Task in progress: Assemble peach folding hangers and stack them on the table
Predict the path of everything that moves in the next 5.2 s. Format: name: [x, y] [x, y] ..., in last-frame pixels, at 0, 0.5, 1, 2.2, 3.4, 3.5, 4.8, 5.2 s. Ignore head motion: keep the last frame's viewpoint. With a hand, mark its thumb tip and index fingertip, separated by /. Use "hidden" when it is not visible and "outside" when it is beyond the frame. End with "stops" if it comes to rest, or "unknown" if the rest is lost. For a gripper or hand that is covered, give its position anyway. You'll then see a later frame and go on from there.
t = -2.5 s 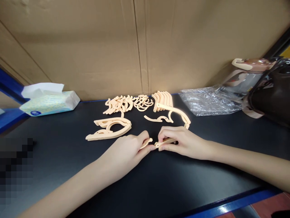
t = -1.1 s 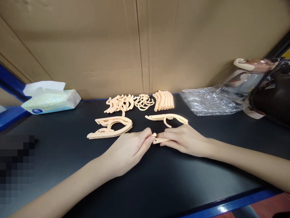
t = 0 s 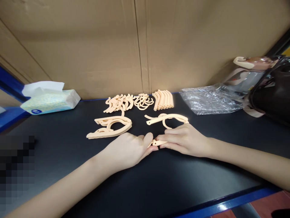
right hand: [164, 146]/[157, 141] [164, 145]/[157, 141] [165, 147]/[157, 142] [164, 149]/[156, 143] [164, 149]/[158, 149] [164, 148]/[159, 149] [162, 148]/[156, 142] [163, 147]/[156, 141]

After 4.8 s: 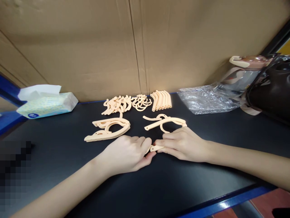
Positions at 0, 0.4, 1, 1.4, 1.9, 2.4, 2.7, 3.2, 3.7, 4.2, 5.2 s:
peach folding hanger body with hook: [174, 127] [172, 126] [170, 127] [170, 133] [172, 137] [171, 137] [171, 132] [170, 131] [170, 132] stops
peach hanger extension arm: [148, 150] [147, 151] hidden hidden hidden [133, 146] [153, 130] [154, 134] [156, 136] [156, 139] [165, 142]
left hand: [152, 151]/[142, 153] [155, 153]/[144, 153] [152, 156]/[146, 158] [153, 155]/[144, 158] [154, 163]/[145, 165] [146, 173]/[146, 173] [148, 155]/[155, 154] [143, 145]/[157, 138] [143, 147]/[158, 140] [145, 148]/[160, 145] [152, 157]/[163, 150]
right hand: [160, 149]/[154, 144] [161, 148]/[154, 143] [160, 159]/[156, 148] [165, 129]/[164, 131] [163, 125]/[160, 131] [165, 124]/[158, 125] [169, 120]/[159, 120] [168, 120]/[159, 119] [168, 119]/[158, 119] [168, 119]/[158, 120] [167, 123]/[158, 125]

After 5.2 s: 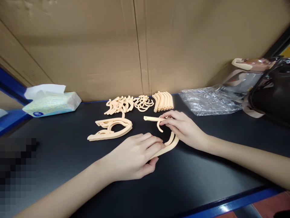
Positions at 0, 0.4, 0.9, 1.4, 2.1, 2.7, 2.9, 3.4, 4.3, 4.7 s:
peach folding hanger body with hook: [171, 134] [169, 136] [167, 136] [166, 141] [166, 143] [158, 155] [150, 152] [146, 149] [148, 145] [146, 139]
peach hanger extension arm: [168, 143] hidden hidden hidden hidden [152, 146] [152, 140] [152, 128] hidden hidden
peach hanger extension arm: [158, 119] [158, 119] [158, 119] [158, 119] [158, 119] [158, 119] [158, 119] [157, 120] [164, 134] [167, 133]
left hand: [155, 158]/[166, 151] [155, 155]/[166, 148] [151, 152]/[164, 146] [151, 151]/[164, 147] [147, 153]/[163, 150] [150, 147]/[153, 148] [144, 143]/[154, 144] [135, 141]/[151, 142] [159, 162]/[157, 154] [151, 152]/[153, 154]
right hand: [170, 124]/[161, 126] [169, 126]/[161, 129] [168, 128]/[161, 132] [166, 133]/[161, 138] [164, 135]/[160, 136] [165, 137]/[158, 137] [164, 141]/[160, 139] [167, 125]/[159, 120] [173, 134]/[164, 136] [170, 140]/[170, 139]

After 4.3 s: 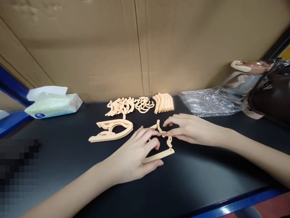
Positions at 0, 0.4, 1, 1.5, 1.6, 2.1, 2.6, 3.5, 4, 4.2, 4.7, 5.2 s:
peach folding hanger body with hook: [150, 145] [147, 140] [146, 140] [146, 138] [146, 138] [147, 138] stops
peach hanger extension arm: [165, 134] [168, 134] [170, 129] [168, 131] [168, 131] [171, 132] [171, 132] [170, 135] [170, 136] [171, 137] [172, 139] [173, 140]
left hand: [160, 163]/[158, 155] [153, 152]/[154, 155] [149, 147]/[153, 149] [155, 147]/[154, 147] [155, 147]/[154, 148] [155, 147]/[156, 145] [155, 146]/[158, 143] [154, 146]/[156, 144] [154, 146]/[158, 142] [154, 147]/[159, 141] [155, 147]/[158, 144] [155, 148]/[157, 147]
right hand: [173, 135]/[165, 137] [171, 141]/[171, 140] [173, 131]/[175, 134] [170, 132]/[168, 134] [169, 133]/[167, 135] [168, 136]/[176, 142] [164, 140]/[178, 142] [164, 139]/[175, 141] [165, 138]/[174, 138] [166, 139]/[175, 138] [166, 141]/[175, 139] [165, 142]/[175, 141]

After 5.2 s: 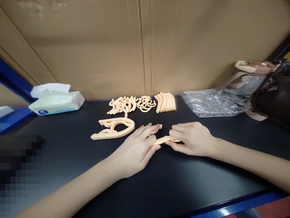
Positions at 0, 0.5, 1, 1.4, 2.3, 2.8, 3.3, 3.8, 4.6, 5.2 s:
peach folding hanger body with hook: [151, 137] [149, 141] [149, 147] [150, 146] [153, 145] [158, 140] [161, 137] [163, 139] [167, 142] [156, 126]
peach hanger extension arm: [155, 131] [153, 126] hidden hidden hidden [154, 125] [154, 125] [154, 126] [158, 142] [150, 132]
peach hanger extension arm: [175, 139] [179, 148] [175, 156] [171, 142] [160, 146] [165, 133] [166, 129] [170, 128] [161, 133] [150, 122]
left hand: [157, 147]/[159, 146] [157, 144]/[155, 145] [150, 142]/[158, 134] [152, 141]/[156, 136] [150, 137]/[155, 138] [142, 138]/[156, 135] [145, 138]/[158, 134] [146, 138]/[158, 135] [161, 151]/[162, 129] [154, 139]/[154, 116]
right hand: [168, 141]/[177, 141] [173, 151]/[178, 150] [176, 156]/[174, 159] [169, 147]/[171, 144] [173, 156]/[167, 157] [176, 133]/[167, 137] [174, 130]/[165, 131] [175, 130]/[171, 135] [168, 131]/[164, 131] [170, 123]/[175, 130]

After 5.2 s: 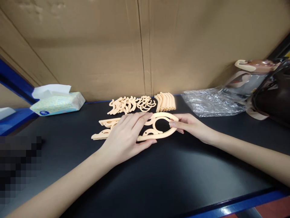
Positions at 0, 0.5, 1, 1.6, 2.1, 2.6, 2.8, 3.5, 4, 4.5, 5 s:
peach folding hanger body with hook: [155, 126] [156, 126] [156, 129] [155, 134] [153, 136] [153, 138] [152, 138] [112, 123] [115, 124] stops
peach hanger extension arm: [149, 132] [150, 133] [150, 136] [150, 141] [149, 142] [150, 144] [149, 144] [103, 128] [106, 129] stops
peach hanger extension arm: [149, 122] [150, 122] [150, 127] [149, 129] hidden hidden hidden [105, 121] [106, 122] stops
left hand: [153, 139]/[154, 116] [155, 140]/[156, 116] [152, 141]/[156, 117] [155, 147]/[156, 119] [159, 154]/[157, 120] [158, 152]/[158, 121] [155, 149]/[158, 121] [112, 128]/[118, 114] [113, 133]/[125, 118] [107, 133]/[119, 112] [106, 136]/[117, 116]
right hand: [169, 123]/[174, 129] [171, 122]/[171, 128] [169, 126]/[171, 131] [169, 128]/[168, 133] [168, 131]/[166, 136] [167, 137]/[165, 140] [170, 125]/[163, 130] [168, 126]/[166, 131] [167, 127]/[166, 132] stops

